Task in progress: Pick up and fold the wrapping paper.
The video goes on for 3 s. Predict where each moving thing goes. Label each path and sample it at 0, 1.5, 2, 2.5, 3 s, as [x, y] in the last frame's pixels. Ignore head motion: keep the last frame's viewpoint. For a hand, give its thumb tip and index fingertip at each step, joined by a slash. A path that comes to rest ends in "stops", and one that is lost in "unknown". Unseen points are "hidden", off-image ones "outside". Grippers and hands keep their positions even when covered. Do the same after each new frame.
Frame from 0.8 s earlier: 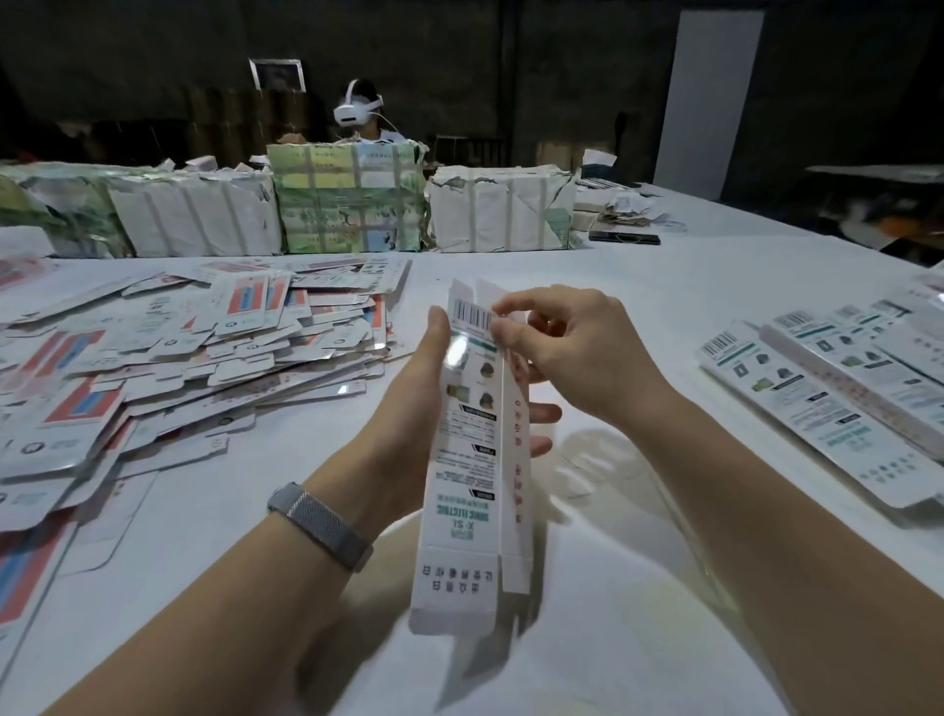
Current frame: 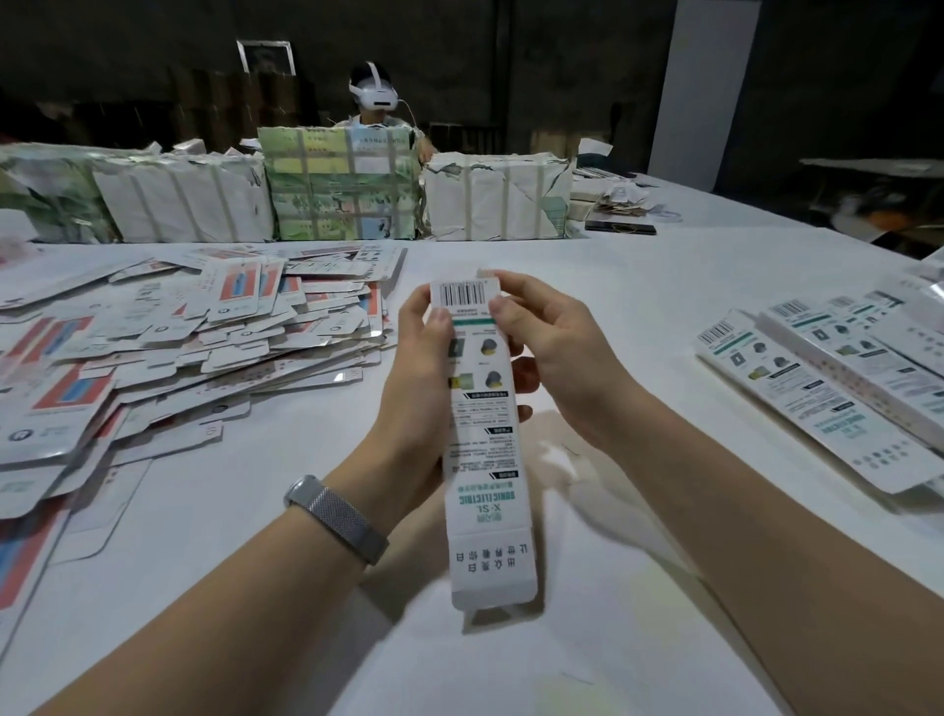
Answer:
long white printed paper carton with barcode: [481, 435] [510, 456] [499, 457] [500, 439] [516, 367]
left hand: [446, 307]/[468, 281] [505, 320]/[511, 270] [502, 313]/[516, 280] [473, 293]/[492, 269] [455, 276]/[449, 224]
right hand: [492, 300]/[471, 286] [534, 281]/[521, 293] [543, 264]/[513, 293] [534, 243]/[482, 273] [475, 346]/[466, 257]

